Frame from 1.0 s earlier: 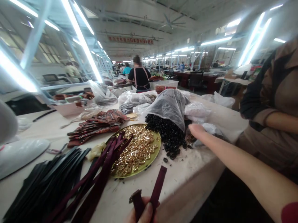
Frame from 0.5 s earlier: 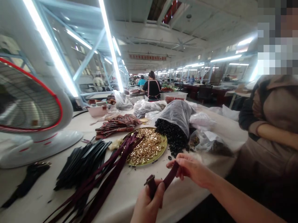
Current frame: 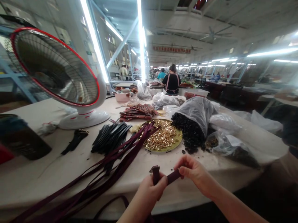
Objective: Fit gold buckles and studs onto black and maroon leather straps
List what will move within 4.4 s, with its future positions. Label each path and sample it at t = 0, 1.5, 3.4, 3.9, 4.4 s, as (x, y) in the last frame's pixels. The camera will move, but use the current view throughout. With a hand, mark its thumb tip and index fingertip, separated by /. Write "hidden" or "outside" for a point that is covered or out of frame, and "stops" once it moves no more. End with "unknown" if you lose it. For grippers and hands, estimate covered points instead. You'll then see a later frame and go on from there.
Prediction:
maroon strap with slider buckle: hidden hidden (119, 146) (126, 142) (134, 137)
left hand: (170, 176)/(166, 183) (172, 174)/(168, 175) (123, 151)/(121, 155) unknown
right hand: (177, 170)/(177, 168) (172, 171)/(170, 175) unknown

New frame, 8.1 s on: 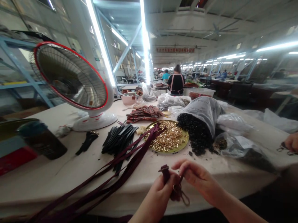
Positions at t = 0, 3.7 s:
left hand: (176, 172)/(178, 181) (155, 132)/(155, 135)
right hand: (184, 173)/(179, 176) (155, 128)/(151, 133)

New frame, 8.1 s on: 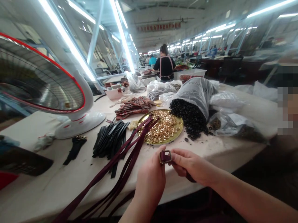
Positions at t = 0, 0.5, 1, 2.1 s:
maroon strap with slider buckle: (166, 159) (168, 169) (167, 168) (164, 166)
left hand: (161, 159)/(164, 148) (159, 170)/(163, 152) (167, 168)/(163, 171) (176, 169)/(176, 173)
right hand: (173, 153)/(175, 163) (173, 167)/(174, 176) (171, 165)/(168, 166) (176, 166)/(170, 165)

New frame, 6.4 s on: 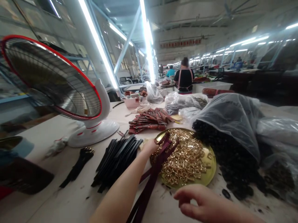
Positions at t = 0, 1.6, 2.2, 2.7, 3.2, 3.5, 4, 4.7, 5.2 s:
maroon strap with slider buckle: (150, 168) hidden outside outside outside outside outside outside outside
metal snap hook: hidden hidden hidden hidden (289, 160) outside outside outside hidden

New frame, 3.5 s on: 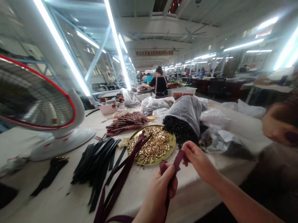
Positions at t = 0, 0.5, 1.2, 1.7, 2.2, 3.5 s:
maroon strap with slider buckle: (173, 170) (169, 186) (162, 183) (160, 199) (166, 202) (154, 191)
metal snap hook: (181, 149) (177, 166) (167, 175) (167, 220) hidden hidden
left hand: (174, 163)/(177, 170) (167, 179)/(173, 187) (160, 178)/(164, 187) (158, 180)/(161, 173) (151, 200)/(160, 174) (154, 186)/(153, 190)
right hand: (184, 147)/(185, 153) (182, 169)/(183, 169) (173, 181)/(170, 181) (171, 175)/(169, 185) (170, 190)/(171, 199) (156, 178)/(154, 182)

